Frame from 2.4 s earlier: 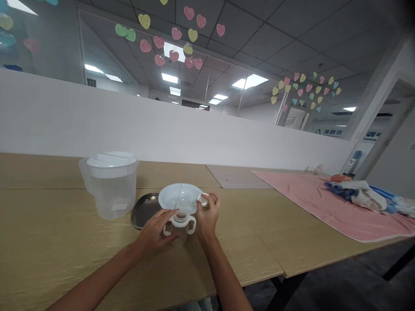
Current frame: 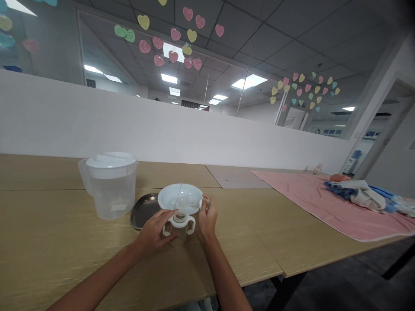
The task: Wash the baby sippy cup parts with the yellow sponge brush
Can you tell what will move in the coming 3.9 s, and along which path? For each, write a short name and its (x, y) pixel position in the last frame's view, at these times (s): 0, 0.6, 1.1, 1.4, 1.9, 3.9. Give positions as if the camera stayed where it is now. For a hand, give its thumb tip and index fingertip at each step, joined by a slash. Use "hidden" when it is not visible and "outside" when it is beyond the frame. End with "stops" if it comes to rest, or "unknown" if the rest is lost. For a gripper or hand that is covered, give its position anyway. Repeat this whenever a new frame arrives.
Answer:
white screw ring: (203, 204) (202, 210) (204, 204) (203, 206) (203, 208) (177, 207)
right hand: (205, 199)/(203, 196) (208, 198)/(202, 198) (209, 200)/(207, 200) (209, 198)/(205, 201) (208, 198)/(205, 202) (187, 216)/(185, 216)

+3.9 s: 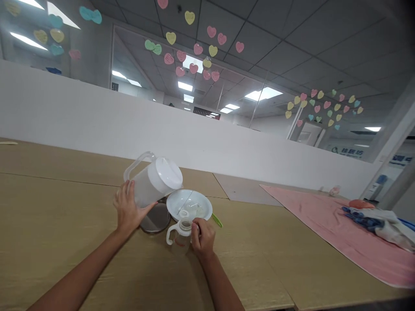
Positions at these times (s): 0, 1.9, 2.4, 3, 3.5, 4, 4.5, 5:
clear sippy cup with white handles: (183, 236) (181, 236) (181, 236) (181, 236) (183, 237) (162, 207) (157, 202) (152, 196)
yellow sponge brush with green handle: (217, 220) hidden (223, 199) (223, 193) (213, 189) (204, 200) (186, 211) (208, 195)

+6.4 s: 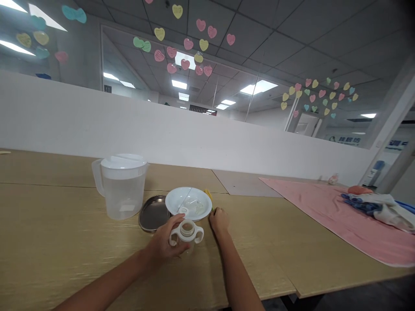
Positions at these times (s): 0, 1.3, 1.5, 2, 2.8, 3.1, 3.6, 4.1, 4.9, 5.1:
yellow sponge brush with green handle: (209, 198) (219, 197) (219, 189) (204, 192) (210, 193) (212, 198) (210, 200) (196, 202) stops
clear silicone spout: hidden hidden (193, 180) (165, 190) (153, 202) (154, 202) hidden hidden hidden hidden
clear dome cap: hidden hidden hidden hidden (189, 203) (189, 203) (189, 203) (178, 206) (177, 204) (178, 202)
left hand: (187, 244)/(185, 216) (187, 195)/(186, 198) (189, 184)/(187, 187) (158, 197)/(159, 197) (153, 207)/(154, 208) (155, 206)/(155, 206) (160, 205)/(161, 205) (169, 212)/(172, 203) (177, 217)/(181, 207) (178, 218)/(183, 204)
right hand: (215, 212)/(215, 214) (221, 210)/(218, 211) (220, 207)/(217, 206) (214, 206)/(211, 203) (224, 202)/(220, 201) (227, 203)/(222, 204) (224, 204)/(220, 206) (210, 204)/(206, 203) (214, 203)/(210, 205) (215, 203)/(211, 205)

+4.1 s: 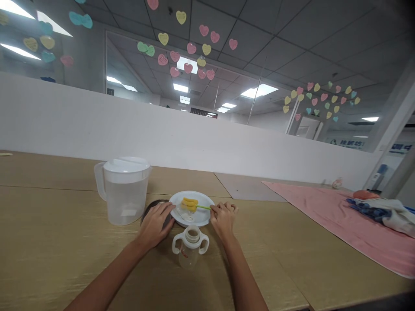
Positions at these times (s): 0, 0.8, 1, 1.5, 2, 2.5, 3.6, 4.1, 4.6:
yellow sponge brush with green handle: (199, 206) (200, 207) (201, 205) (198, 210) (210, 198) (207, 202) (205, 213) (206, 202) (214, 195)
clear dome cap: (181, 211) (180, 209) (181, 207) (184, 207) (159, 209) (158, 211) (153, 212) stops
left hand: (171, 217)/(175, 208) (180, 223)/(184, 212) (181, 224)/(187, 209) (177, 217)/(186, 207) (155, 209)/(162, 197) (151, 215)/(161, 204) (180, 226)/(183, 215) (180, 226)/(183, 217) (202, 207)/(200, 206)
right hand: (214, 209)/(210, 208) (218, 208)/(213, 210) (220, 208)/(215, 210) (217, 211)/(214, 215) (226, 207)/(222, 207) (223, 208)/(218, 206) (221, 209)/(220, 214) (219, 208)/(216, 205) (227, 207)/(222, 202)

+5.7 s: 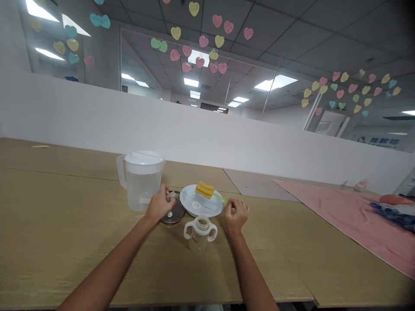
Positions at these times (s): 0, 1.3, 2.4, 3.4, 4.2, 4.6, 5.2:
white screw ring: (196, 205) (196, 205) (200, 210) (196, 202) (182, 190) (179, 204) (178, 206)
yellow sponge brush with green handle: (215, 194) (213, 201) (208, 206) (214, 197) (214, 193) (219, 192) (218, 193)
thin clear straw piece: (174, 194) (176, 202) hidden hidden hidden hidden hidden
left hand: (171, 196)/(170, 191) (180, 203)/(179, 201) (196, 213)/(201, 206) (192, 206)/(193, 201) (182, 197)/(183, 189) (180, 206)/(179, 200) (178, 207)/(180, 206)

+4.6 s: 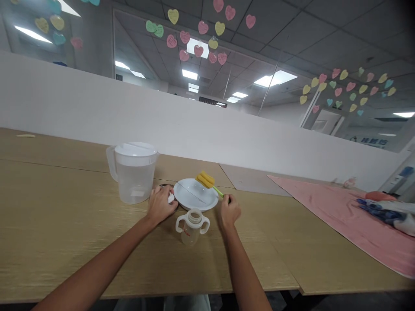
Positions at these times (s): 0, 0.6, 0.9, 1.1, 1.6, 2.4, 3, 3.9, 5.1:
clear sippy cup with white handles: (192, 227) (192, 227) (192, 227) (192, 227) (192, 227) (192, 227) (192, 227) (169, 190) (160, 183)
yellow sponge brush with green handle: (214, 187) (212, 188) (212, 188) (212, 190) (211, 191) (211, 192) (212, 190) (202, 194) (222, 188)
left hand: (173, 200)/(173, 194) (172, 201)/(173, 200) (170, 200)/(173, 199) (170, 203)/(173, 200) (169, 204)/(174, 201) (172, 208)/(173, 203) (179, 199)/(181, 199) (178, 194)/(177, 182) (170, 192)/(179, 186)
right hand: (228, 196)/(223, 199) (228, 197)/(223, 201) (227, 197)/(223, 200) (228, 197)/(224, 201) (228, 197)/(224, 201) (229, 197)/(224, 201) (229, 197)/(225, 201) (217, 195)/(217, 201) (236, 198)/(232, 200)

